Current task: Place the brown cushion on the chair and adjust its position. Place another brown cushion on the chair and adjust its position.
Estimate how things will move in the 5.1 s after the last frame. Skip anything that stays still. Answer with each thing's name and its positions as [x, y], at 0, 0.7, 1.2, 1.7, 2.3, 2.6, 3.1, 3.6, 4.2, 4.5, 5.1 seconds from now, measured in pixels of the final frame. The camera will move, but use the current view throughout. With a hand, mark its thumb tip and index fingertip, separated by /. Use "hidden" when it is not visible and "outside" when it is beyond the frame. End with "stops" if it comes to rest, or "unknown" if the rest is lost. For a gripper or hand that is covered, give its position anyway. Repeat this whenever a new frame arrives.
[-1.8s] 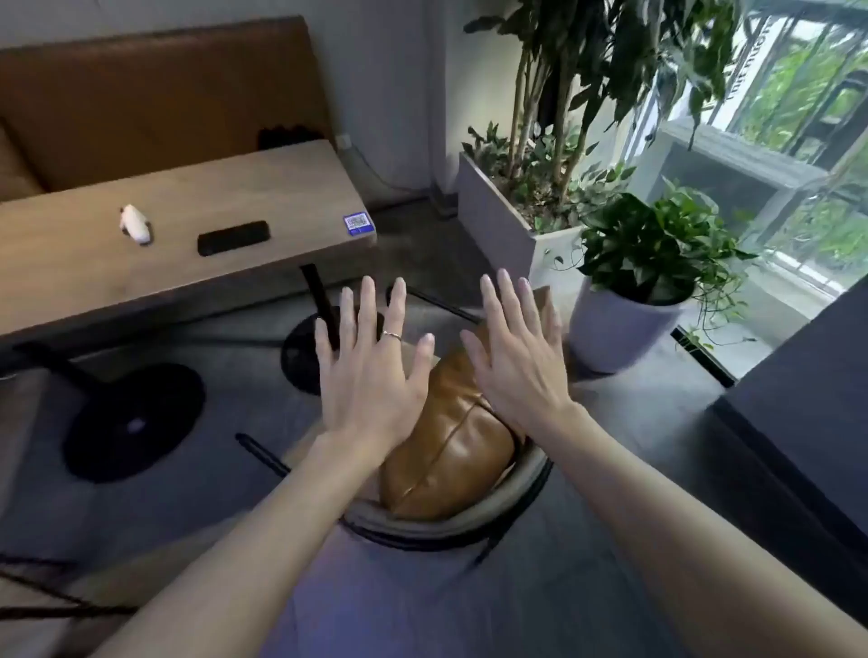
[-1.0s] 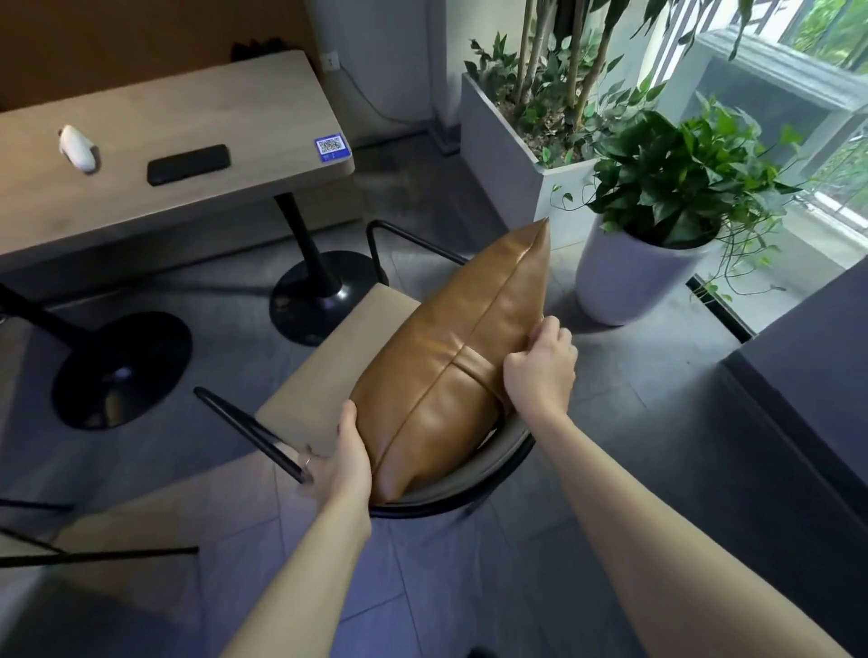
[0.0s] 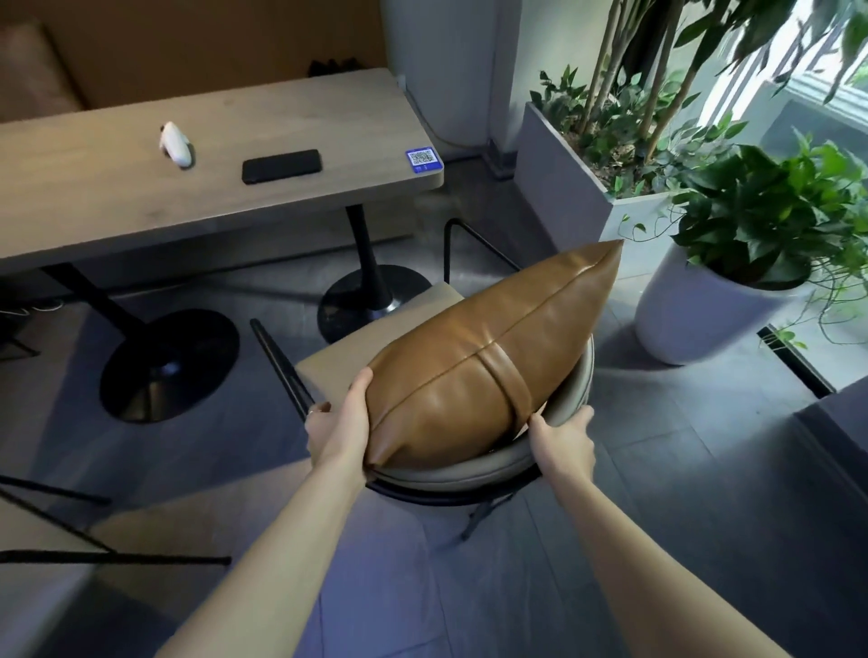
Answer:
brown leather cushion: [481, 360] [377, 318] [337, 302] [337, 295] [340, 294] [336, 289] [331, 294] [332, 294] [263, 312] stops
beige chair with black metal frame: [488, 465] [377, 410] [355, 396] [395, 390] [398, 385] [388, 385] [378, 386] [385, 377] [339, 357] stops
left hand: [366, 365]/[335, 403] [262, 298]/[250, 327] [296, 275]/[270, 248] [401, 368]/[352, 276] [418, 367]/[368, 270] [411, 366]/[360, 264] [399, 366]/[355, 266] [381, 363]/[357, 301] [64, 316]/[44, 230] unknown
right hand: [538, 419]/[562, 422] [404, 379]/[442, 385] [366, 361]/[412, 379] [418, 338]/[462, 319] [428, 335]/[475, 311] [428, 334]/[473, 311] [416, 326]/[469, 313] [434, 350]/[454, 332] [158, 282]/[197, 180] unknown

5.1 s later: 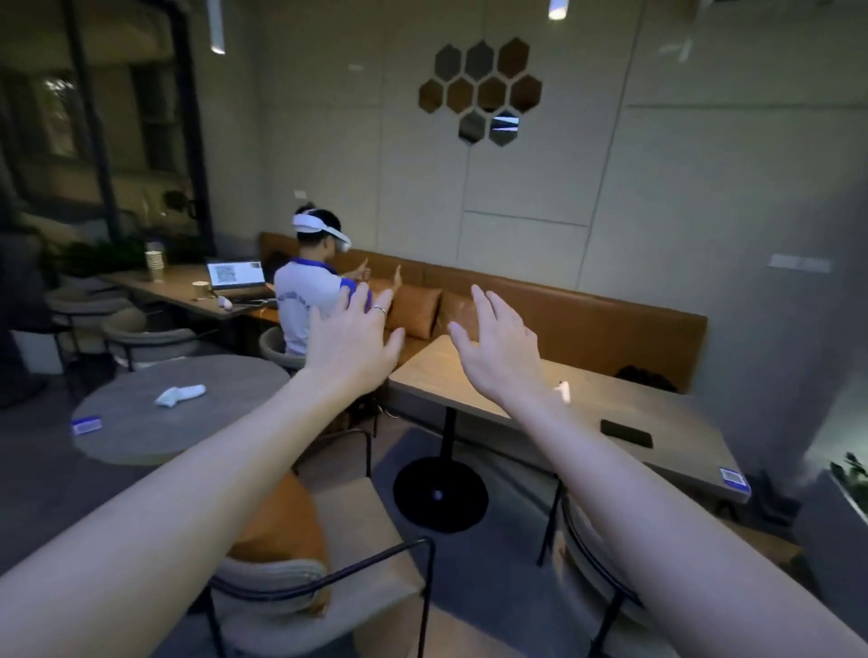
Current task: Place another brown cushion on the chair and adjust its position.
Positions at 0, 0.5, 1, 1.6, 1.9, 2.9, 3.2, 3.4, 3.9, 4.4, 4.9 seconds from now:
tan leather cushion: [278, 522] [278, 522] [278, 522] [247, 492] [248, 494] [260, 509] [269, 506] [287, 500] [338, 488] [383, 477] [394, 475]
beige chair with black metal frame: [332, 563] [332, 563] [332, 563] [332, 563] [332, 563] [345, 544] [352, 538] [362, 528] [337, 579] [384, 561] [393, 557]
left hand: [400, 325]/[382, 292] [322, 341]/[305, 317] [283, 375]/[267, 359] [258, 444]/[243, 422] [253, 445]/[222, 433] [250, 451]/[218, 469] [256, 452]/[228, 468] [272, 449]/[243, 467] [316, 436]/[286, 458] [358, 430]/[324, 451] [367, 439]/[337, 457]
right hand: [455, 319]/[477, 285] [369, 341]/[386, 318] [311, 378]/[326, 363] [271, 471]/[299, 472] [273, 489]/[296, 504] [290, 543]/[304, 559] [302, 540]/[316, 549] [324, 530]/[335, 537] [385, 504]/[390, 514] [443, 487]/[441, 496] [454, 483]/[455, 488]

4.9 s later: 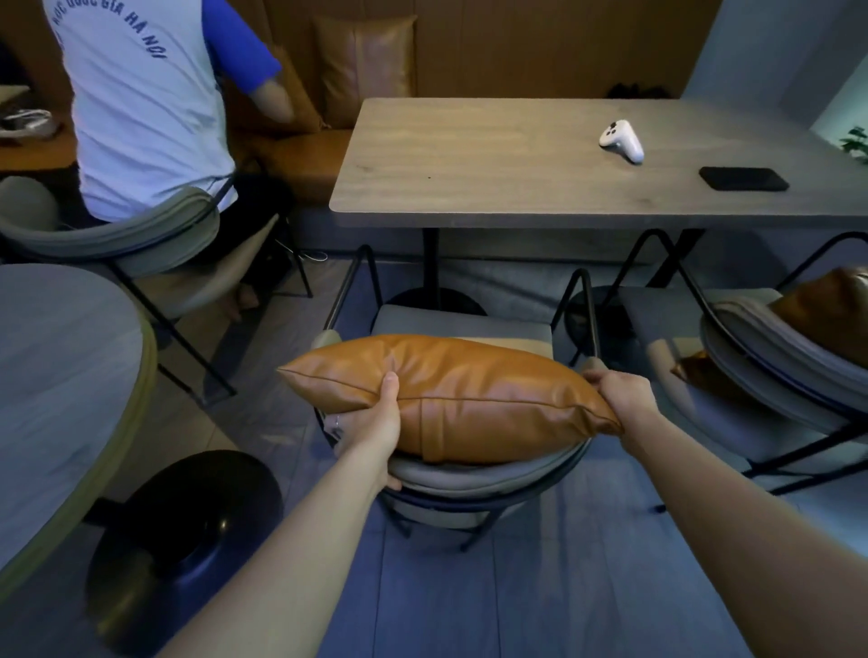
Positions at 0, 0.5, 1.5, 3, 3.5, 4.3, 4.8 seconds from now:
tan leather cushion: [454, 397] [448, 401] [459, 387] [444, 367] [446, 354] stops
beige chair with black metal frame: [468, 478] [453, 470] [462, 454] [503, 439] [511, 433] [521, 426] [522, 424]
left hand: [392, 371]/[335, 422] [388, 391]/[312, 423] [403, 391]/[369, 412] [380, 360]/[333, 380] [384, 346]/[335, 372] stops
right hand: [592, 380]/[582, 380] [494, 462]/[566, 446] [481, 447]/[583, 419] [374, 446]/[411, 446] [385, 442]/[413, 433] [388, 431]/[421, 429] [384, 430]/[422, 420]

